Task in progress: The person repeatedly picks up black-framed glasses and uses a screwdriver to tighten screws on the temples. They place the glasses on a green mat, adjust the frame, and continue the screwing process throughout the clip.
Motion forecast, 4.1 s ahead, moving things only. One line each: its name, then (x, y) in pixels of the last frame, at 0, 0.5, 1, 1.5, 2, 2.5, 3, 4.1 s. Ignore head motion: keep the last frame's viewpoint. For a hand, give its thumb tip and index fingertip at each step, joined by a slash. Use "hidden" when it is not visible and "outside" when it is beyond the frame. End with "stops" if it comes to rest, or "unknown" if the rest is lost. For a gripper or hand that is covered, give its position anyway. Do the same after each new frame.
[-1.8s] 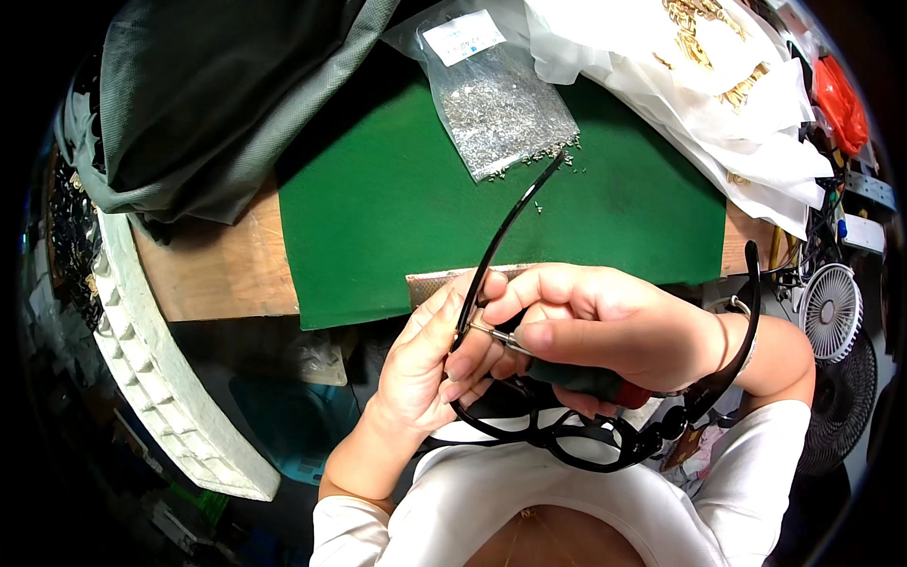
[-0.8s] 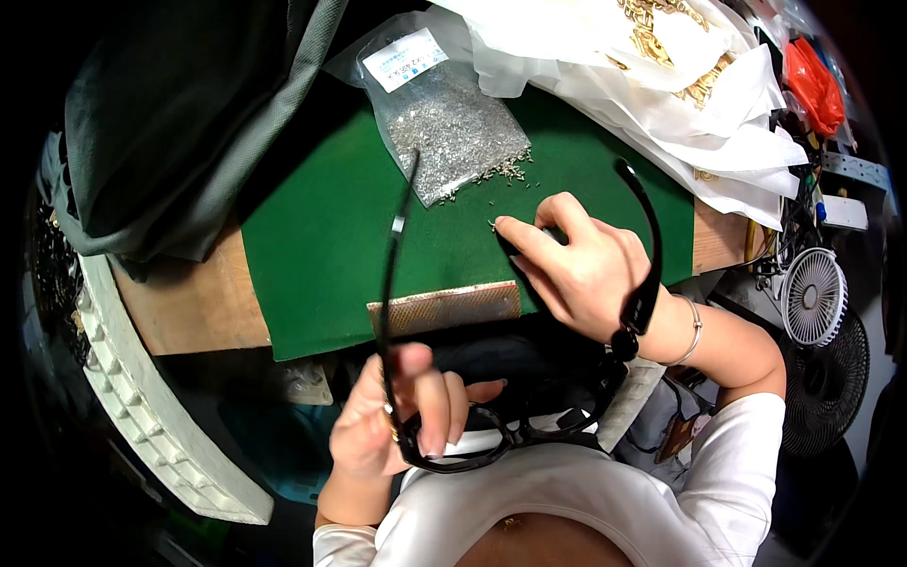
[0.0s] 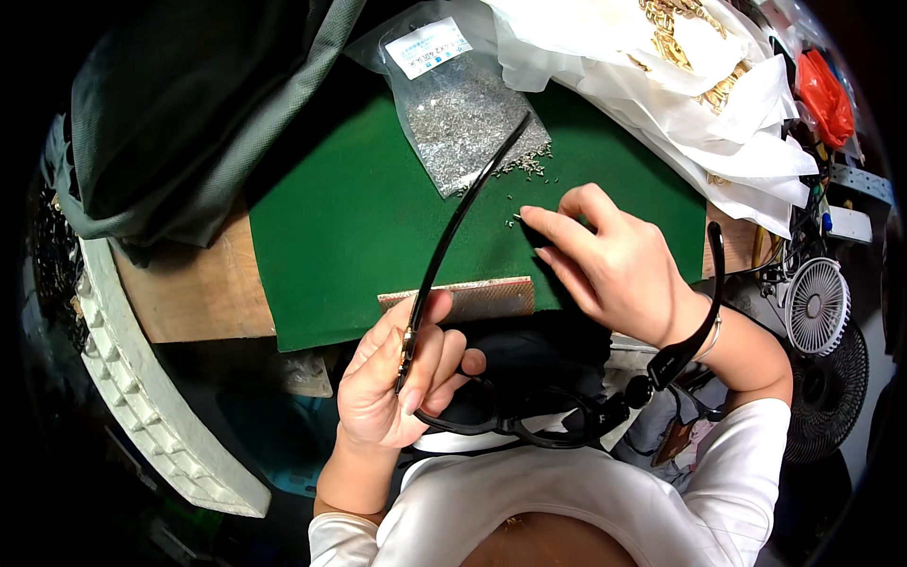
green and red electric screwdriver: (582, 227) (572, 239) (554, 392) (544, 389) (540, 398) (556, 250) (540, 247) (656, 4)
black glasses frame: (505, 424) (509, 423) (516, 435) (523, 434) (523, 428) (472, 373) (212, 330) (213, 318)
left hand: (382, 328)/(447, 282) (394, 320)/(460, 280) (407, 318)/(466, 284) (412, 316)/(468, 276) (419, 311)/(471, 277) (433, 325)/(422, 277) (178, 306)/(171, 290) unknown
right hand: (557, 252)/(544, 223) (562, 260)/(539, 229) (504, 354)/(469, 371) (493, 354)/(472, 359) (487, 345)/(479, 356) (531, 280)/(517, 245) (532, 265)/(525, 234) (634, 8)/(642, 7)

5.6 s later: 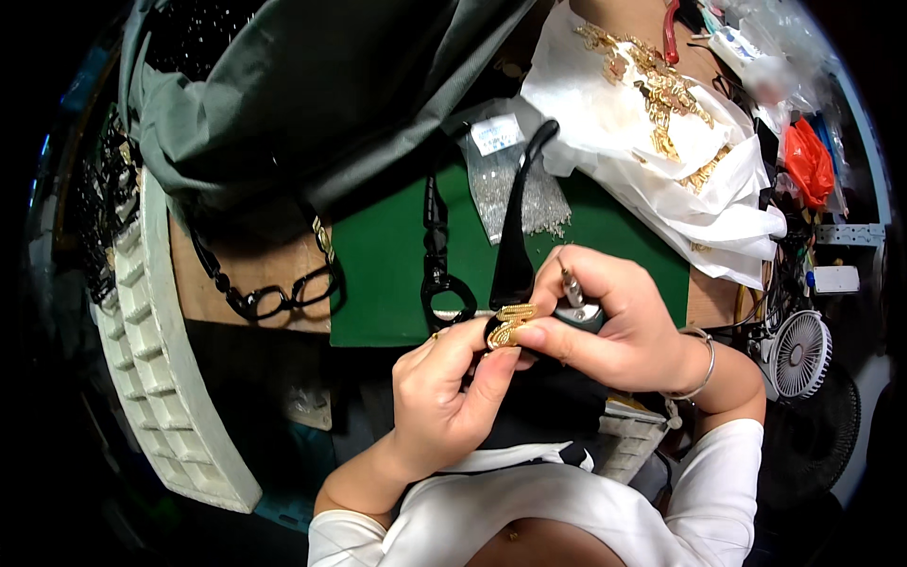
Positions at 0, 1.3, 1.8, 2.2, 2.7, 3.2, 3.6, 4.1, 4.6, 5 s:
green and red electric screwdriver: (578, 312) (569, 272) (598, 270) (586, 276) (582, 290) (566, 295) (570, 369) (567, 376) stops
black glasses frame: (461, 329) (466, 345) (551, 390) (545, 402) (537, 390) (539, 397) (536, 413) (532, 418) (534, 423) (533, 427)
gold temple ornament: (509, 325) (366, 364) (478, 355) (464, 352) (459, 350) (466, 357) (470, 346) (471, 350) (474, 349) (479, 346)
left hand: (516, 352)/(514, 314) (337, 344)/(365, 356) (455, 321)/(504, 323) (448, 319)/(488, 321) (441, 319)/(482, 321) (456, 317)/(504, 299) (457, 317)/(507, 301) (459, 321)/(506, 304) (465, 318)/(510, 306) (470, 317)/(512, 308)
right hand: (527, 341)/(550, 320) (573, 294)/(568, 260) (583, 295)/(574, 259) (567, 300)/(559, 270) (571, 311)/(553, 278) (569, 311)/(547, 281) (539, 342)/(505, 346) (529, 343)/(501, 349) (530, 339)/(519, 354) (527, 343)/(506, 345)

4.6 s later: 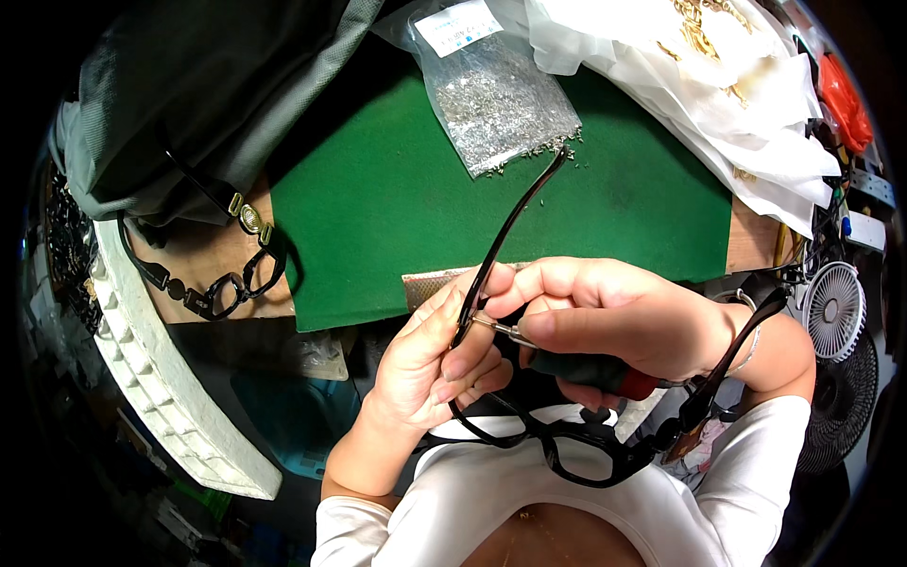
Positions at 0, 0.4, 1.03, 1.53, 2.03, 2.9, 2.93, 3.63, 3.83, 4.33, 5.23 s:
green and red electric screwdriver: (581, 370) (577, 369) (603, 222) (588, 220) (578, 369) (585, 360) (593, 354) (671, 158) outside (792, 197) (614, 261)
black glasses frame: (539, 430) (539, 427) (567, 411) (530, 399) (553, 414) (555, 406) (552, 407) (419, 352) (404, 333) (432, 309) (437, 331)
gold temple ornament: (456, 333) (465, 323) (441, 361) (432, 304) (461, 309) (470, 305) (463, 302) hidden hidden hidden hidden
gold temple ornament: hidden hidden hidden hidden hidden hidden hidden hidden hidden (653, 256) (515, 340)
left hand: (440, 293)/(503, 266) (449, 287)/(507, 264) (415, 356)/(489, 285) (422, 283)/(484, 240) (443, 285)/(502, 254) (446, 275)/(509, 249) (423, 274)/(485, 246) (502, 360)/(464, 326) (406, 399)/(349, 333) (495, 357)/(479, 280) (505, 350)/(501, 323)
right hand: (529, 327)/(516, 337) (526, 327)/(501, 319) (581, 245)/(567, 210) (584, 253)/(558, 216) (528, 332)/(499, 327) (538, 320)/(516, 313) (553, 312)/(528, 306) (641, 148)/(644, 137) outside (669, 180)/(687, 153) (539, 337)/(537, 246)

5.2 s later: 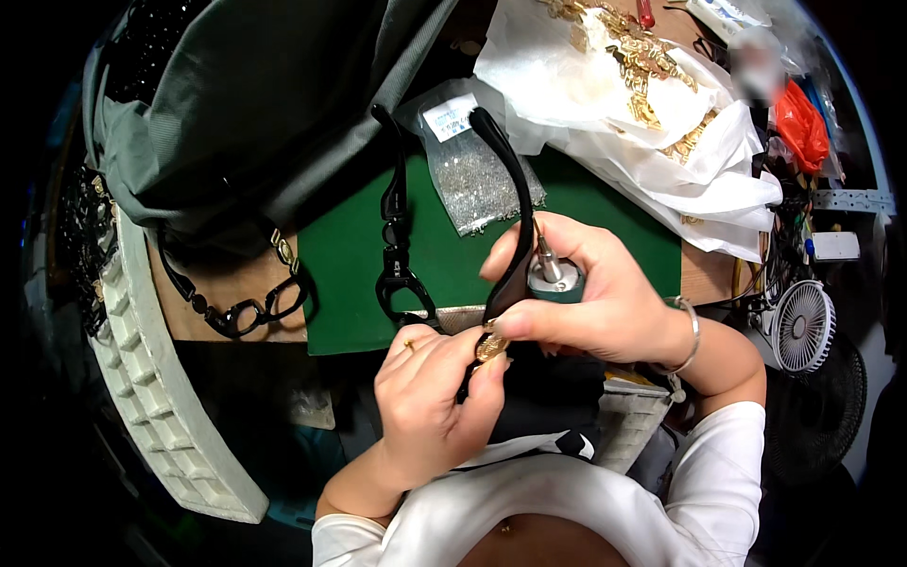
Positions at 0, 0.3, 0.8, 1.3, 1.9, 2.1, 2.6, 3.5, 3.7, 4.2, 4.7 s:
green and red electric screwdriver: (556, 279) (533, 273) (535, 258) (539, 247) (522, 251) (535, 330) (541, 383) (501, 265) (515, 266) (543, 252) (520, 261)
black glasses frame: (437, 335) (437, 358) (431, 349) (513, 404) (494, 417) (485, 434) (507, 439) (519, 428) (514, 417) (499, 392) (490, 412)
gold temple ornament: (492, 342) (389, 353) (352, 379) (422, 381) (408, 374) (407, 362) (436, 357) (428, 369) (408, 366) (395, 350) (408, 319)
left hand: (485, 357)/(482, 334) (389, 397)/(406, 360) (342, 367)/(355, 354) (390, 353)/(431, 375) (393, 325)/(446, 297) (400, 321)/(449, 300) (427, 325)/(472, 306) (410, 313)/(449, 337) (388, 313)/(428, 344) (376, 339)/(426, 290) (399, 311)/(441, 276)
right hand: (506, 328)/(505, 273) (527, 300)/(517, 240) (545, 280)/(532, 238) (528, 272)/(507, 238) (528, 273)/(502, 237) (515, 325)/(488, 308) (498, 352)/(476, 355) (519, 303)/(504, 253) (528, 299)/(516, 243) (534, 274)/(513, 244) (535, 278)/(506, 245)

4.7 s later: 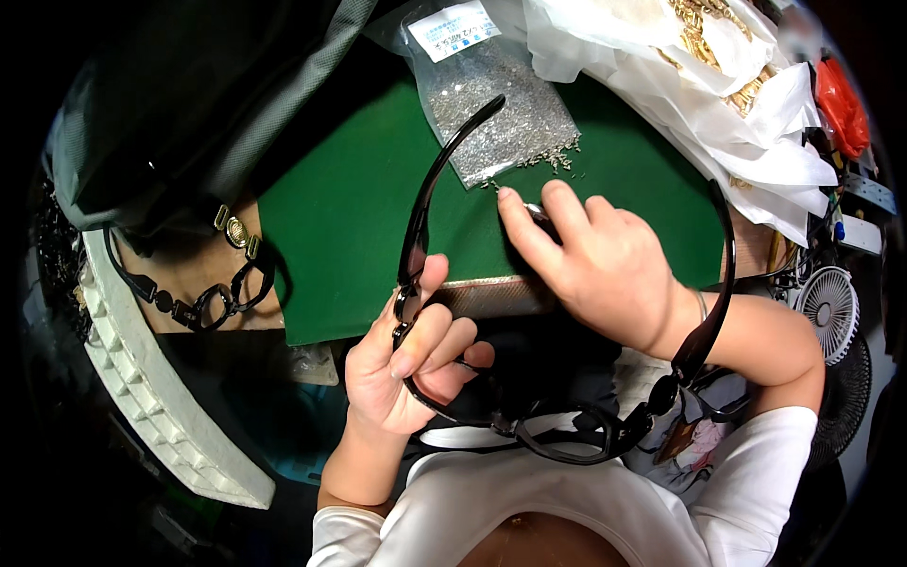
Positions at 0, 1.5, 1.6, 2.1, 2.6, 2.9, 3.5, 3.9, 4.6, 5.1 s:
green and red electric screwdriver: (541, 221) (577, 367) (551, 327) (605, 231) (561, 230) (565, 234) (565, 229) (580, 240) (571, 232) (567, 239)
black glasses frame: (231, 301) (231, 301) (231, 301) (231, 301) (231, 301) (231, 301) (231, 301) (205, 345) (88, 303) (66, 331)
black glasses frame: (506, 427) (563, 419) (546, 405) (287, 398) (283, 373) (265, 389) (232, 346) (208, 369) (92, 309) (71, 339)
gold temple ornament: (398, 309) (471, 341) (471, 313) hidden hidden hidden (261, 247) (232, 300) (96, 266) (63, 294)
left hand: (385, 297)/(439, 249) (483, 344)/(482, 276) (480, 328)/(477, 270) (212, 383)/(199, 356) (209, 339)/(192, 321) (207, 362)/(192, 353) (304, 338)/(235, 300) (234, 347)/(225, 326) (102, 300)/(94, 285) unknown
right hand: (561, 242)/(524, 201) (537, 345)/(509, 315) (531, 349)/(504, 301) (576, 225)/(557, 218) (554, 232)/(547, 224) (554, 230)/(549, 225) (558, 221)/(551, 218) (568, 219)/(557, 217) (566, 211)/(561, 210) (563, 237)/(556, 228)

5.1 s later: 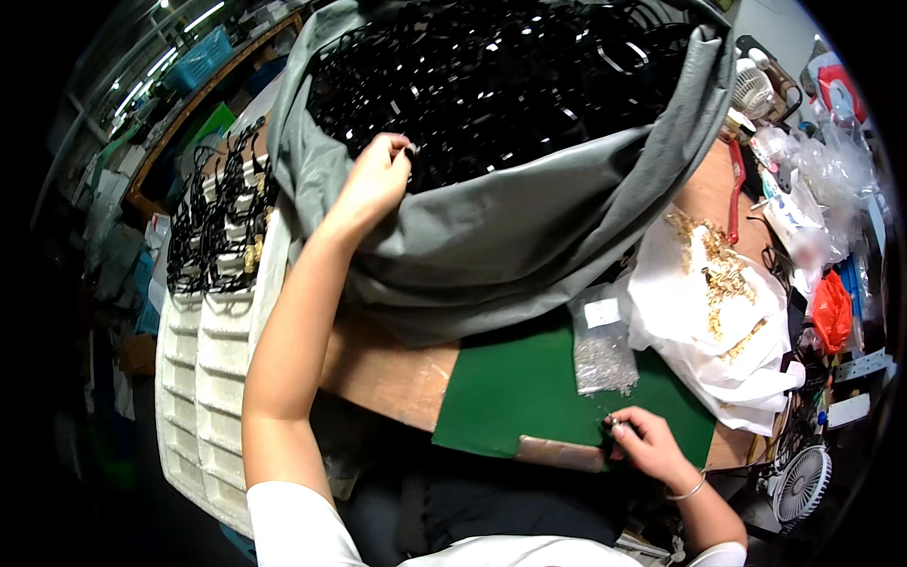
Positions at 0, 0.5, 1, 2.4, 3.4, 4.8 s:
green and red electric screwdriver: (618, 431) (613, 431) (704, 396) (638, 433) (598, 427) (616, 489)
black glasses frame: hidden hidden (287, 64) (560, 449) (559, 450) (581, 515)
gold temple ornament: hidden hidden hidden (595, 448) (514, 437) (545, 460)
left hand: (402, 153)/(399, 141) (450, 56)/(441, 74) (261, 73)/(250, 72) (584, 467)/(592, 440) (517, 452)/(519, 428) (538, 439)/(575, 434)
right hand: (617, 429)/(613, 424) (618, 427)/(611, 423) (687, 359)/(681, 367) (601, 450)/(607, 436) (592, 447)/(602, 398) (602, 468)/(576, 471)

